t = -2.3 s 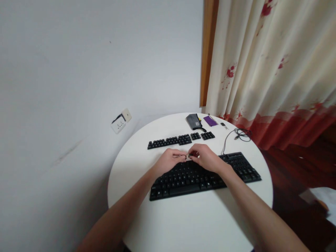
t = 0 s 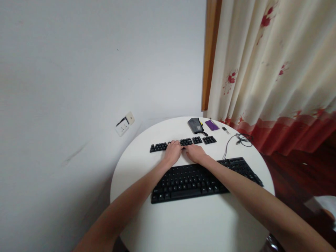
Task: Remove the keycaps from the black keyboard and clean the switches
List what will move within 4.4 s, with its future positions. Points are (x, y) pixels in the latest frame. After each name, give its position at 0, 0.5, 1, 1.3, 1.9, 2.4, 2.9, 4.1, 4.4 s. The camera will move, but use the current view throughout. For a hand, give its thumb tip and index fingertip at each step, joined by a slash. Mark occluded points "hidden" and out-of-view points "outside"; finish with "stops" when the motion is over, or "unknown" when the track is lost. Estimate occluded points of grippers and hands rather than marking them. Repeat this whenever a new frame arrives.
black keycap: hidden (182, 152) (184, 159) (180, 157) (190, 157) (192, 157) stops
black keycap: hidden hidden (185, 150) (185, 150) (196, 154) stops
left hand: (182, 149)/(183, 149) (182, 153)/(183, 153) (184, 158)/(185, 159) (179, 156)/(180, 156) (189, 157)/(191, 156) (191, 158)/(193, 157) (193, 158)/(193, 156) stops
right hand: (188, 151)/(185, 149) (186, 149)/(186, 148) (191, 145)/(191, 146) (186, 151)/(185, 151) (198, 152)/(196, 153) (197, 157)/(193, 154) (196, 159)/(195, 156) stops

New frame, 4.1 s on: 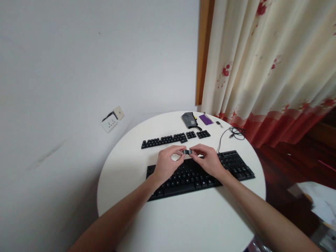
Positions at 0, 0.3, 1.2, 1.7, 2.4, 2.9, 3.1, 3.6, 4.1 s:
black keycap: (185, 152) (186, 151) (197, 168) (199, 172) (199, 173) hidden hidden hidden hidden
black keycap: (190, 152) (190, 151) (201, 165) (202, 171) (202, 172) hidden hidden hidden hidden
black keycap: (182, 141) (182, 141) (182, 141) (182, 141) (182, 141) (182, 141) (182, 141) (182, 143) (205, 158)
left hand: (184, 155)/(186, 149) (185, 154)/(187, 150) (196, 170)/(200, 169) (198, 173)/(201, 174) (197, 173)/(201, 174) (201, 177)/(200, 180) (199, 171)/(199, 176) (194, 166)/(195, 172) (204, 183)/(208, 170)
right hand: (191, 154)/(189, 151) (191, 154)/(189, 151) (202, 167)/(200, 164) (205, 173)/(203, 173) (205, 173)/(204, 177) (206, 178)/(204, 179) (199, 160)/(198, 163) (186, 143)/(185, 145) (207, 159)/(204, 159)

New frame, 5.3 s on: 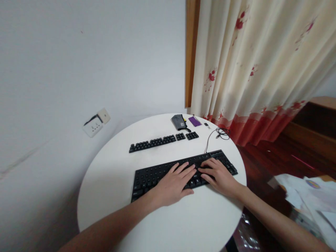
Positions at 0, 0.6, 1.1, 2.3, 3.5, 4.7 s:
black keycap: hidden (189, 138) hidden (219, 163) hidden hidden
black keycap: hidden hidden (192, 142) (221, 162) hidden hidden
black keycap: hidden hidden hidden hidden (193, 136) (224, 159)
black keycap: hidden hidden hidden hidden (196, 135) (230, 152)
left hand: (194, 193)/(198, 171) (189, 141)/(190, 137) (187, 140)/(188, 143) (218, 163)/(220, 165) (194, 138)/(195, 135) (223, 159)/(225, 161)
right hand: (202, 175)/(197, 171) (196, 139)/(193, 136) (194, 142)/(192, 143) (222, 162)/(221, 165) (199, 137)/(195, 133) (231, 154)/(228, 152)

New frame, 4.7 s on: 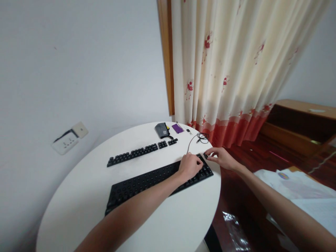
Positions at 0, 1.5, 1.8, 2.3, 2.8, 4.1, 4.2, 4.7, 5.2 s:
black keycap: hidden hidden hidden (110, 169) (110, 175) (110, 201) (110, 201) hidden hidden
black keycap: hidden hidden hidden (114, 168) (111, 181) (117, 201) (116, 202) hidden hidden
left hand: (201, 163)/(203, 166) (130, 155)/(133, 154) (103, 168)/(107, 164) (110, 173)/(112, 167) (108, 176)/(114, 174) (108, 211)/(117, 205) (108, 210)/(116, 207) (121, 165)/(123, 161) (121, 169)/(123, 163)
right hand: (207, 158)/(206, 157) (205, 161)/(203, 162) (163, 161)/(161, 160) (116, 172)/(117, 166) (113, 181)/(113, 183) (117, 204)/(120, 206) (115, 205)/(120, 206) (122, 192)/(124, 197) (126, 183)/(126, 186)

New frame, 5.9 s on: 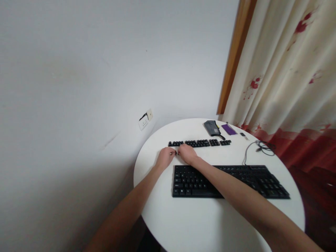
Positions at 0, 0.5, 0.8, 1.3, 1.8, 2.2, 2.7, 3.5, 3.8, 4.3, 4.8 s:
black keycap: (175, 153) (188, 175) (188, 175) (188, 176) hidden hidden hidden hidden hidden hidden hidden
black keycap: (178, 153) (190, 174) (191, 175) (191, 176) hidden hidden hidden hidden hidden hidden hidden
black keycap: hidden hidden hidden hidden hidden hidden (184, 155) (196, 174) (197, 174) (197, 175) hidden
black keycap: hidden hidden hidden hidden hidden (186, 153) (186, 154) (199, 173) (199, 174) (200, 175) hidden
left hand: (174, 153)/(177, 154) (189, 175)/(191, 177) (188, 175)/(190, 178) (188, 177)/(189, 181) (184, 148)/(186, 146) (185, 153)/(187, 153) (185, 156)/(187, 158) (196, 175)/(199, 175) (197, 175)/(199, 177) (196, 178)/(200, 180) (190, 148)/(191, 147)
right hand: (180, 152)/(179, 154) (193, 174)/(191, 176) (192, 176)/(191, 178) (192, 179)/(192, 182) (197, 169)/(195, 174) (198, 165)/(197, 170) (187, 155)/(186, 156) (202, 176)/(200, 176) (202, 176)/(199, 178) (202, 178)/(202, 181) (204, 169)/(201, 172)

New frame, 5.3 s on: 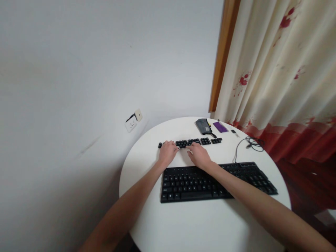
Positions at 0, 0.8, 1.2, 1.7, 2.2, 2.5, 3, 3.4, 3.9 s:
black keycap: hidden (183, 158) (196, 176) (196, 177) (195, 175) (195, 177) hidden hidden hidden
black keycap: hidden (188, 160) (200, 173) (198, 176) (198, 176) (198, 176) hidden hidden hidden
black keycap: hidden hidden hidden hidden hidden hidden hidden (186, 145) (189, 156)
left hand: (178, 150)/(179, 150) (183, 158)/(184, 159) (196, 177)/(198, 180) (196, 178)/(197, 180) (196, 178)/(197, 179) (196, 179)/(196, 179) (189, 155)/(190, 155) (184, 151)/(185, 145) (182, 149)/(184, 147)
right hand: (189, 152)/(187, 150) (189, 160)/(188, 160) (201, 174)/(200, 177) (200, 177)/(198, 180) (200, 178)/(199, 181) (200, 178)/(199, 180) (200, 169)/(197, 171) (190, 153)/(188, 144) (192, 155)/(191, 157)

